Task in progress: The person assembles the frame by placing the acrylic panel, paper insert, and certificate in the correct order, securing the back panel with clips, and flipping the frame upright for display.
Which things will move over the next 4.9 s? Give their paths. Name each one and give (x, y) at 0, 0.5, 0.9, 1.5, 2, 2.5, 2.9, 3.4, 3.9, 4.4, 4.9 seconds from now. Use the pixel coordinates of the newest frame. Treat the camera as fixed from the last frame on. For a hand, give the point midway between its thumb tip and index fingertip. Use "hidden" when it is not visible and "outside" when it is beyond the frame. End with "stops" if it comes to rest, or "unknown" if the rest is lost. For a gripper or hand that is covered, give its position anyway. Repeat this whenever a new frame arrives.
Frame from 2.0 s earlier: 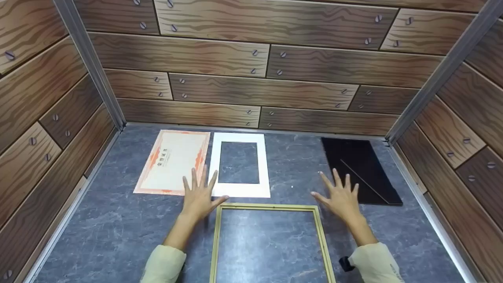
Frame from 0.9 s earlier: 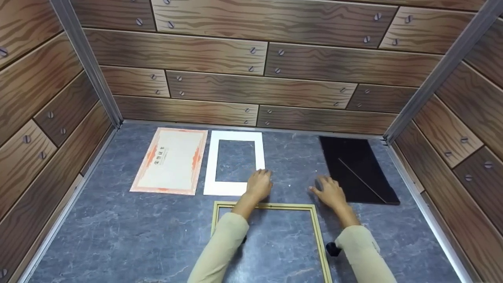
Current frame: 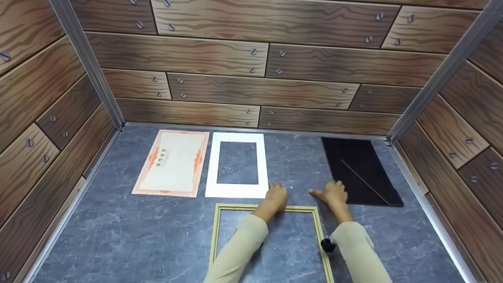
left hand: (288, 198) (288, 199) (294, 194) (294, 182) (291, 197) (291, 200) (290, 200) (290, 201) (289, 202) (291, 199) (284, 176)
right hand: (327, 192) (331, 192) (330, 192) (331, 192) (328, 193) (330, 194) (328, 196) (331, 193) (336, 189) (338, 182) (344, 180)

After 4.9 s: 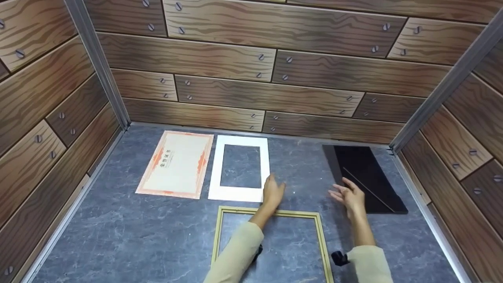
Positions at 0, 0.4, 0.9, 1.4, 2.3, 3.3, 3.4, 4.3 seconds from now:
clear acrylic sheet: (304, 170) (305, 171) (307, 172) (307, 177) (291, 193) (282, 227) (281, 229) (273, 244)
left hand: (287, 181) (286, 184) (286, 189) (284, 201) (287, 210) (241, 197) (241, 202) (227, 235)
right hand: (347, 187) (354, 193) (354, 197) (353, 202) (326, 217) (340, 242) (338, 242) (331, 248)

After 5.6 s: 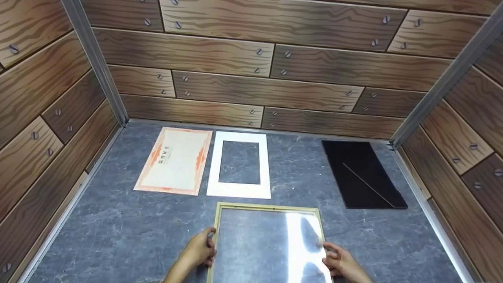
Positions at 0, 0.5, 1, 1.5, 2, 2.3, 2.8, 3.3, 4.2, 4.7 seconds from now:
left hand: (225, 242) (225, 241) (226, 240) (228, 241) (236, 223) (238, 225) (235, 232) (236, 228) (233, 260) unknown
right hand: (324, 251) (327, 251) (325, 252) (324, 251) (324, 251) (324, 251) (325, 248) (324, 242) (324, 242) (323, 219)

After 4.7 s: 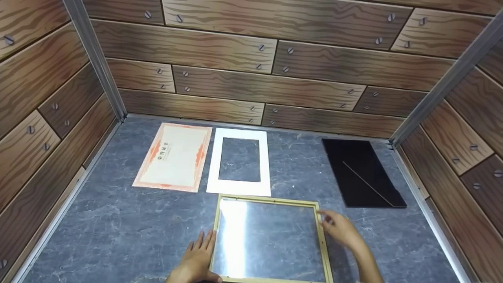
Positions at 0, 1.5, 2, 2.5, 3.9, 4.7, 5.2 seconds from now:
white paper mat insert: (240, 160) (239, 160) (242, 160) (246, 159) (264, 163) (266, 197) (275, 214)
right hand: (323, 217) (270, 184) (273, 183) (280, 182) (310, 181) (319, 198) (326, 207)

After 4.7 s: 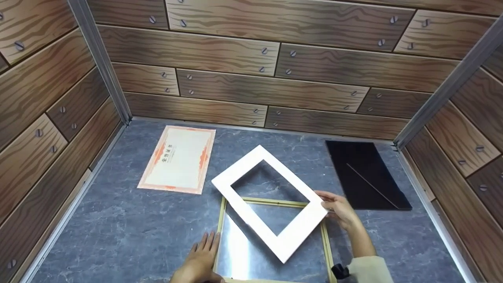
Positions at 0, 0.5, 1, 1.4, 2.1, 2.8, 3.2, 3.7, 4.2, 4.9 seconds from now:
white paper mat insert: (270, 199) (279, 216) (285, 229) (286, 234) (278, 239) (274, 239) stops
right hand: (322, 200) (329, 209) (331, 211) (329, 210) (317, 208) (311, 207) (311, 207) (310, 209) (310, 212) (322, 228)

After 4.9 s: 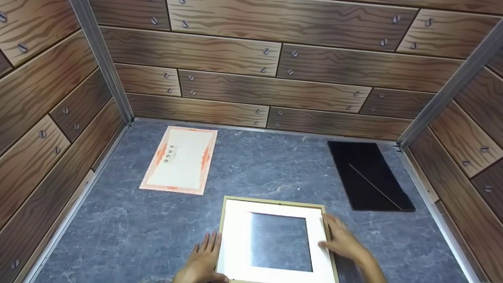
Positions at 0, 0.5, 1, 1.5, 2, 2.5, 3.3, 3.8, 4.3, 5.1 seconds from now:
right hand: (324, 229) (330, 260) (331, 261) (331, 260) (330, 257) (332, 260) stops

